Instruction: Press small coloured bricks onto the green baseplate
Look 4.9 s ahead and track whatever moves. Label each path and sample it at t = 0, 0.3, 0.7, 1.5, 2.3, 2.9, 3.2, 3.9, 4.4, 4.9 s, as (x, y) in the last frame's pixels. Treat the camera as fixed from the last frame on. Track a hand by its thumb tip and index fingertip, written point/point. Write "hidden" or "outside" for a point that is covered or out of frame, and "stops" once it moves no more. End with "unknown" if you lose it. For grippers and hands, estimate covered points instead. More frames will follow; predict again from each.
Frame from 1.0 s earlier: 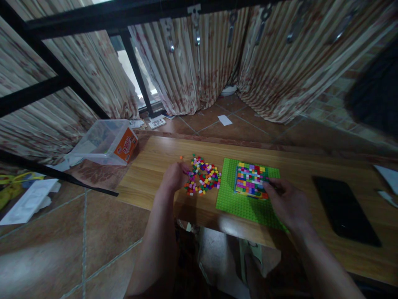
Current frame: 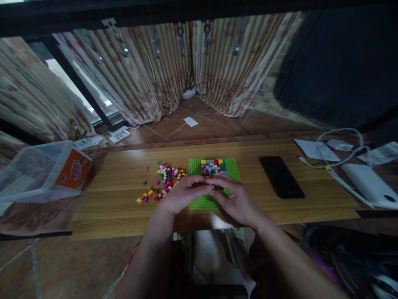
small purple brick: (208, 182) (214, 182) (237, 176) (224, 178) (225, 178) (223, 179) (223, 177) hidden hidden hidden
left hand: (213, 188)/(213, 190) (219, 189)/(217, 193) (208, 176)/(206, 181) (206, 175)/(205, 179) (204, 176)/(204, 180) (204, 176)/(204, 180) (203, 177)/(204, 181) (192, 174)/(194, 177) (149, 166)/(151, 168) (141, 179)/(144, 182)
right hand: (211, 191)/(204, 183) (216, 190)/(211, 189) (236, 178)/(234, 178) (224, 180)/(223, 179) (227, 179)/(225, 179) (224, 180)/(223, 180) (224, 177)/(226, 177) (221, 176)/(227, 176) (208, 187)/(207, 189) (184, 194)/(180, 190)

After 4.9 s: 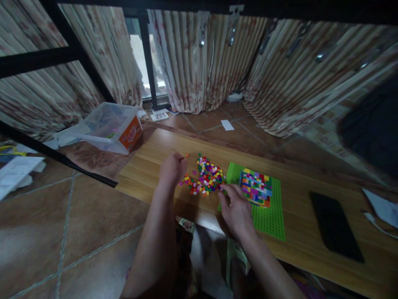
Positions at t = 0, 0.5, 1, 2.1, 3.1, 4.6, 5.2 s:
pile of small coloured bricks: (206, 177) (206, 177) (197, 177) (197, 178) (198, 174) (215, 180) (215, 180)
small yellow brick: hidden hidden hidden hidden hidden (291, 202) (271, 198)
left hand: (186, 161)/(187, 165) (183, 170)/(185, 176) (179, 163)/(183, 167) (188, 158)/(197, 150) (188, 143)/(190, 145) (243, 170)/(244, 170) (249, 183)/(244, 175)
right hand: (223, 193)/(218, 187) (212, 193)/(208, 182) (218, 174)/(216, 166) (211, 169)/(208, 167) (185, 177)/(186, 176) (294, 201)/(286, 197) (272, 200)/(269, 198)

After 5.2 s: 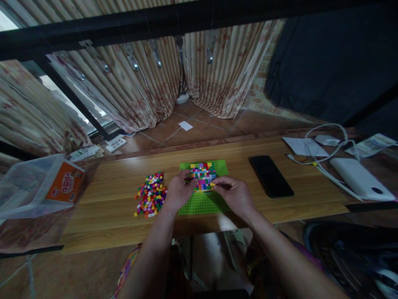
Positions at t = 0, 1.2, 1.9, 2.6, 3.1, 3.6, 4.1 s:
small red brick: hidden hidden hidden (166, 191) (224, 179) (217, 180) hidden
right hand: (213, 186)/(211, 185) (211, 184)/(212, 183) (174, 199)/(167, 202) (172, 193)/(165, 192) (222, 179)/(222, 178) (217, 179)/(214, 178) (207, 210)/(203, 207)

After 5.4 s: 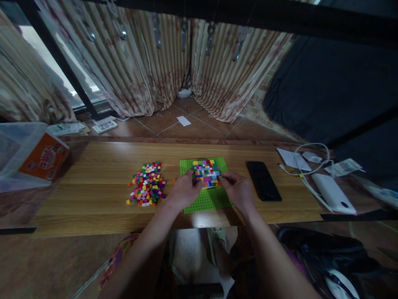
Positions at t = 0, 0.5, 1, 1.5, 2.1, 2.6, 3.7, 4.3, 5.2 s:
small orange brick: (175, 179) (175, 179) (175, 179) (175, 179) (175, 179) (176, 182) (229, 174) (219, 175) (218, 179)
left hand: (203, 181)/(197, 179) (202, 181)/(197, 181) (202, 181)/(197, 180) (202, 182)/(197, 180) (126, 150)/(131, 152) (96, 160)/(91, 158) (136, 155)/(132, 154) (152, 154)/(148, 155) (146, 154)/(145, 153)
right hand: (221, 178)/(220, 176) (222, 176)/(220, 175) (218, 174)/(220, 175) (217, 175)/(218, 175) (189, 195)/(187, 194) (176, 188)/(171, 185) (230, 173)/(226, 172) (221, 175)/(219, 170) (220, 177)/(216, 175)

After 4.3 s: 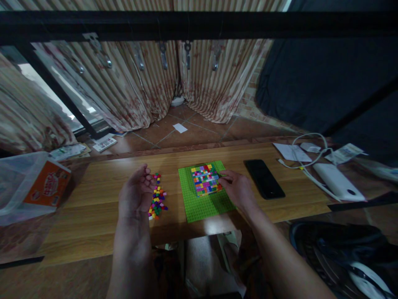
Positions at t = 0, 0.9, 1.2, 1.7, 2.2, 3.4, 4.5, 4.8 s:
small dark brick: hidden hidden hidden hidden hidden (163, 210) (225, 177) (224, 180)
left hand: (148, 168)/(144, 170) (143, 169)/(142, 168) (159, 168)/(159, 168) (197, 184)/(193, 180) (196, 183)/(193, 181) (141, 171)/(142, 171) (199, 179)/(197, 190) (198, 183)/(196, 192)
right hand: (220, 179)/(218, 174) (219, 181)/(215, 179) (216, 179)/(215, 180) (216, 179)/(214, 182) (219, 176)/(215, 182) (165, 211)/(163, 212) (226, 175)/(226, 174) (224, 180)/(224, 181)

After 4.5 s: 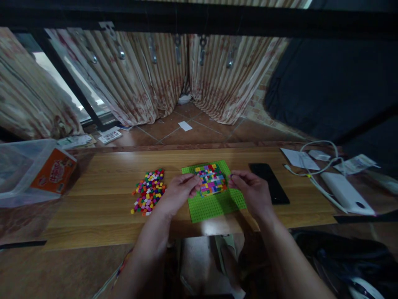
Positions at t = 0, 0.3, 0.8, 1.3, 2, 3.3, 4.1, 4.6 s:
small dark brick: (229, 178) (228, 181) (226, 181) (225, 182) (230, 177) (233, 189) (223, 188) (227, 183)
left hand: (203, 178)/(201, 188) (202, 181)/(199, 190) (201, 182)/(200, 190) (200, 183)/(201, 191) (205, 183)/(207, 187) (210, 182)/(207, 192) (204, 182)/(204, 189) (203, 183)/(204, 189)
right hand: (231, 176)/(231, 175) (228, 181)/(228, 182) (226, 182)/(225, 182) (224, 182)/(226, 181) (231, 176)/(231, 178) (231, 192)/(229, 192) (223, 189)/(224, 190) (227, 184)/(226, 186)

